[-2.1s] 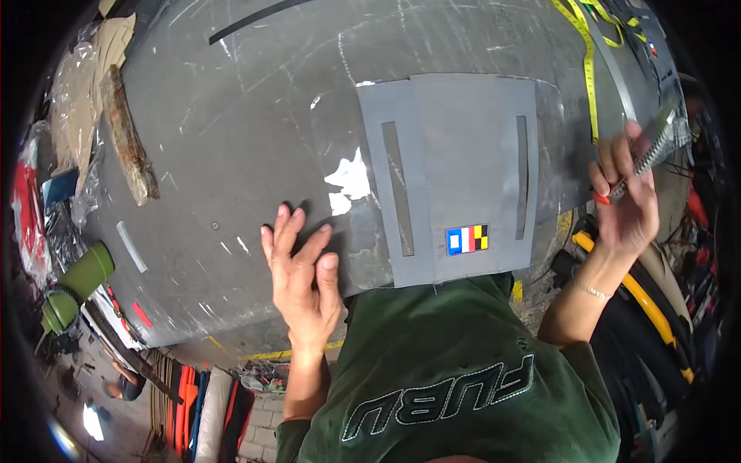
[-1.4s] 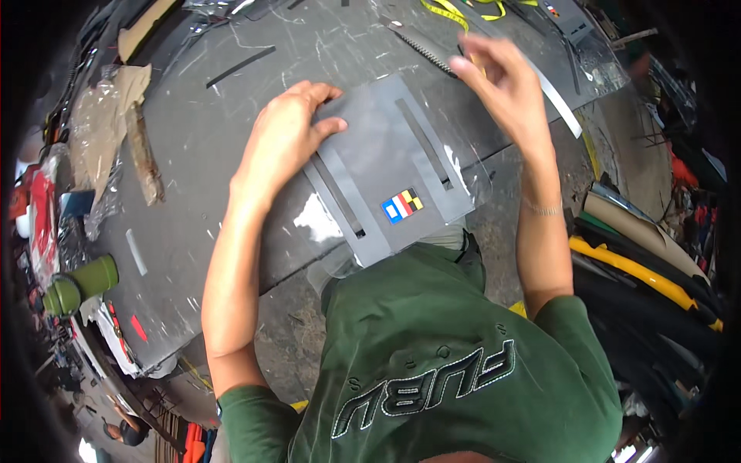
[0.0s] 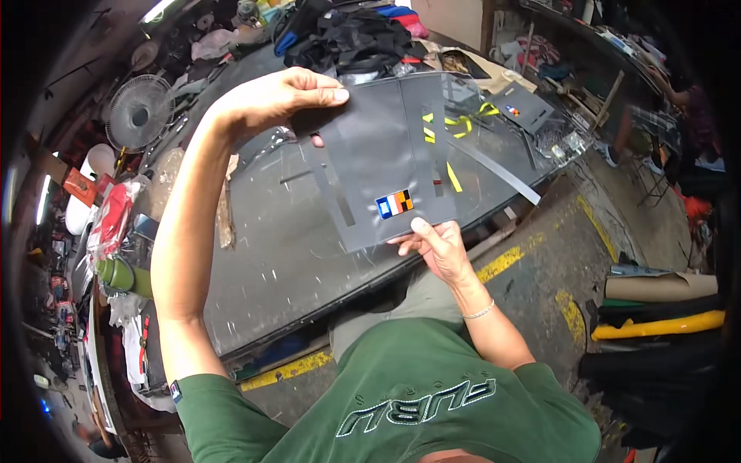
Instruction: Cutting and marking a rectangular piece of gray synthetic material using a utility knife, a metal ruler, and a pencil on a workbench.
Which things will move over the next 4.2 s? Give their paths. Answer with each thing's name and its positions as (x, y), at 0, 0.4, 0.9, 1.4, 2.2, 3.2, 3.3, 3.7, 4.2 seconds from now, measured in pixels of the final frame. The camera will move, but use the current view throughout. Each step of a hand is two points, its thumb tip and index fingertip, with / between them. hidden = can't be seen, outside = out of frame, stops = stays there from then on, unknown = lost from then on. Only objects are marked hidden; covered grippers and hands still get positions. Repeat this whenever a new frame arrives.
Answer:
gray panel with two slots and flag patch: (382, 160) (400, 131) (417, 120) (470, 95) (517, 104) stops
unslotted gray panel with flag patch: hidden hidden hidden hidden (322, 84) (308, 84) (309, 83) (311, 84) (296, 86)
utility knife with red end: (419, 164) (419, 164) (419, 164) (419, 164) (419, 164) (414, 160) (412, 159) (482, 132) (523, 177)
long metal ruler: (475, 156) (475, 156) (475, 156) (475, 156) (475, 156) (475, 156) (475, 156) (475, 156) (436, 118)
left hand: (349, 99)/(349, 115) (343, 47)/(347, 68) (307, 40)/(319, 71) (310, 183)/(300, 171) (385, 370)/(389, 369) (336, 112)/(329, 101) (340, 105)/(330, 90) (329, 93)/(325, 94) (282, 77)/(276, 100)
right hand: (421, 223)/(409, 213) (441, 197)/(427, 199) (452, 186)/(440, 188) (488, 152)/(472, 161) (523, 110)/(519, 118) (429, 182)/(431, 161) (425, 182)/(427, 160) (486, 153)/(488, 141) (529, 181)/(543, 182)

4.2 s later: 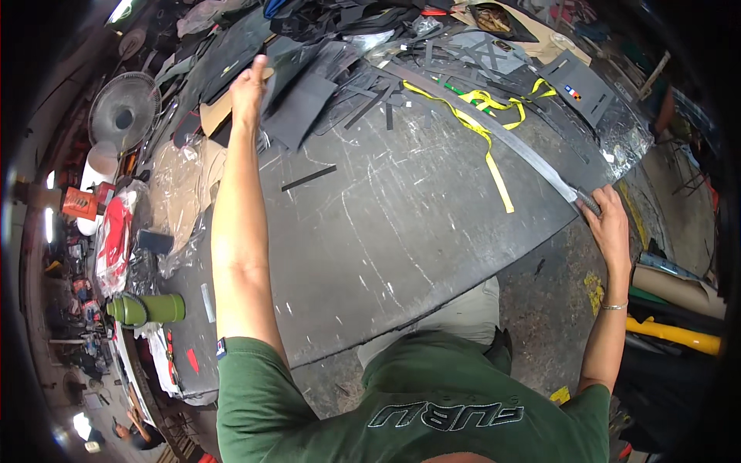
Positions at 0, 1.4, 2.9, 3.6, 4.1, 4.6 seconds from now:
unslotted gray panel with flag patch: (281, 72) (330, 291) (403, 279) (417, 266) (413, 252) (419, 262)
utility knife with red end: (586, 201) (622, 208) (501, 316) (494, 291) (486, 286) (488, 280)
long metal ruler: (492, 127) (552, 151) (452, 267) (446, 266) stops
left hand: (265, 56)/(264, 84) (352, 302)/(339, 277) (405, 231)/(380, 194) (428, 245)/(401, 196) (428, 247)/(396, 193) (429, 249)/(393, 188)
right hand: (588, 199)/(604, 203) (611, 211)/(615, 205) (491, 321)/(492, 309) (474, 305)/(483, 307) (472, 297)/(470, 300) (467, 288)/(466, 297)

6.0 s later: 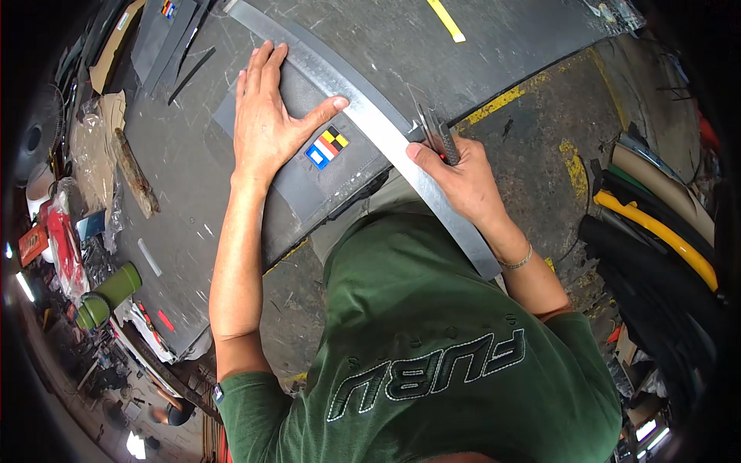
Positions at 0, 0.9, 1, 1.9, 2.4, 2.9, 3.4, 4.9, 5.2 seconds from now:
long metal ruler: (376, 127) (369, 114) (368, 115) (368, 113) (370, 118) (377, 123) (380, 126) stops
left hand: (350, 108)/(286, 47) (354, 112)/(288, 51) (355, 113)/(288, 52) (357, 114)/(294, 51) (351, 108)/(292, 50) (346, 102)/(290, 45) (354, 116)/(287, 49) (362, 123)/(288, 47) (363, 125)/(289, 47)

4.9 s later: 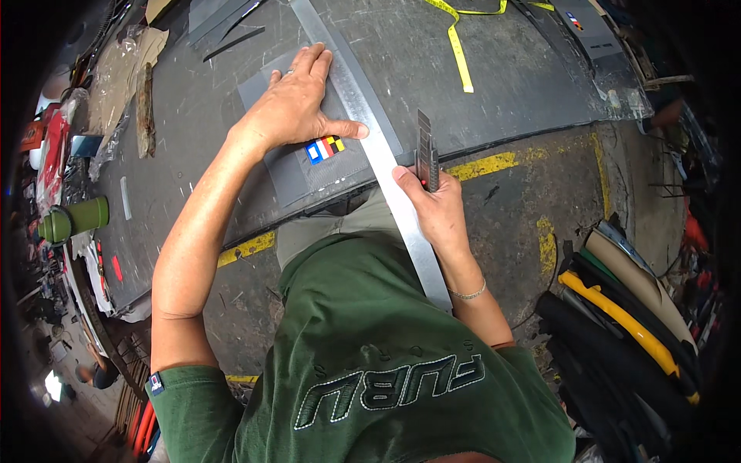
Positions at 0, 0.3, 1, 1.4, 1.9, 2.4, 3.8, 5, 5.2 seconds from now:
utility knife with red end: (427, 156) (428, 157) (429, 155) (428, 155) (449, 148) (362, 71) (374, 99) (504, 129) (453, 79)
left hand: (362, 139)/(325, 52) (363, 141)/(326, 52) (363, 139)/(329, 51) (363, 139)/(328, 50) (366, 142)/(326, 52) (370, 142)/(333, 53) (370, 146)/(338, 43) (361, 133)/(324, 50) (363, 131)/(325, 49)
right hand: (399, 169)/(400, 181) (399, 171)/(398, 181) (400, 171)/(398, 180) (400, 171)/(401, 179) (440, 163)/(454, 127) (383, 102)/(375, 57) (400, 129)/(382, 84) (509, 130)/(516, 98) (485, 33)/(476, 31)

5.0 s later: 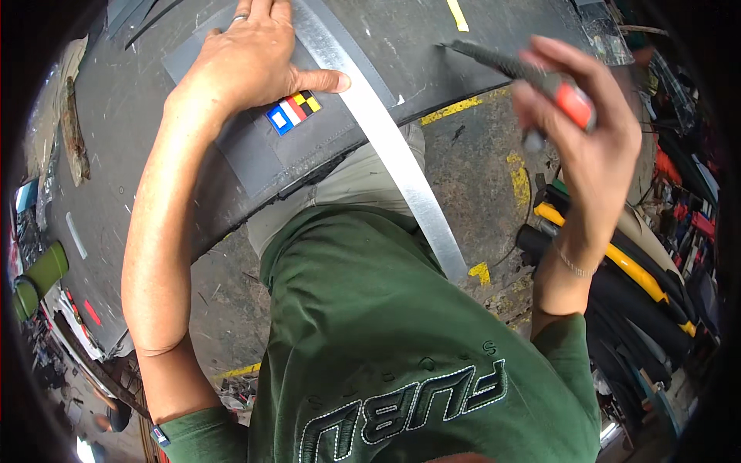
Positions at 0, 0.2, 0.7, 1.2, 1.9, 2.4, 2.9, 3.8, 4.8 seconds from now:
unslotted gray panel with flag patch: (278, 84) (278, 84) (278, 84) (278, 84) (278, 84) (278, 84) (278, 84) (273, 80) (232, 50)
utility knife with red end: (527, 76) (453, 17) (358, 36) (358, 40) (359, 51) (349, 52) (527, 22) (459, 157) (484, 9)
long metal ruler: (368, 110) (368, 108) (368, 107) (367, 106) (371, 109) (369, 111) (382, 103) (354, 84) (323, 72)
left hand: (331, 87)/outside (334, 85)/outside (336, 84)/outside (347, 89)/(271, 0) (343, 92)/(272, 2) (339, 88)/(275, 2) (326, 99)/(269, 24) (295, 136)/(273, 48) (299, 109)/(295, 62)
right hand: (534, 79)/(538, 43) outside outside outside outside outside outside (416, 172)/(430, 166) outside

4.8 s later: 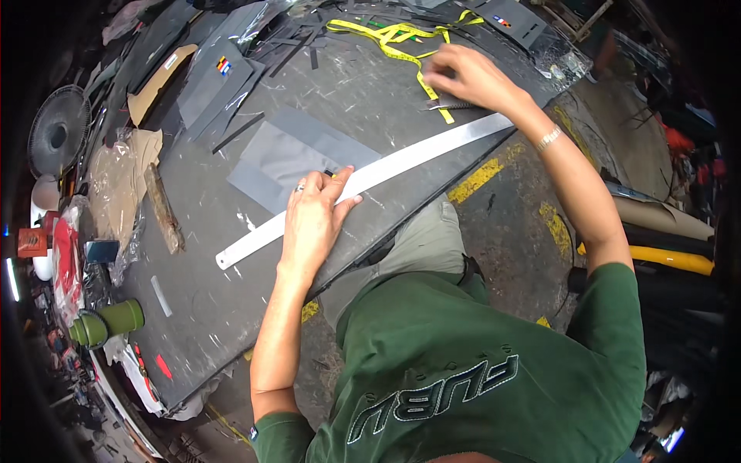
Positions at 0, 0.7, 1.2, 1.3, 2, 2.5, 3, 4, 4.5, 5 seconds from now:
long metal ruler: (370, 175) (370, 176) (368, 178) (365, 180) (369, 179) (371, 177) (370, 177) (372, 177) (345, 191) (333, 198)
green pencil: hidden hidden (489, 55) (492, 115) (451, 179) (451, 176) (454, 180) (453, 163) (456, 160) (378, 206)
left hand: (359, 203)/(350, 170) (362, 197)/(356, 172) (360, 198)/(356, 174) (359, 198)/(355, 174) (360, 197)/(355, 174) (361, 196)/(356, 173) (359, 195)/(355, 172) (362, 195)/(357, 173) (299, 230)/(292, 210) (302, 228)/(298, 206)
right hand: (431, 77)/(438, 63) (443, 33)/(434, 12) (487, 78)/(492, 76) (446, 120)/(444, 113) (409, 164)/(419, 164) (410, 162)/(419, 164) (409, 165)/(420, 166) (414, 134)/(425, 138) (421, 145)/(415, 133) (340, 198)/(350, 199)

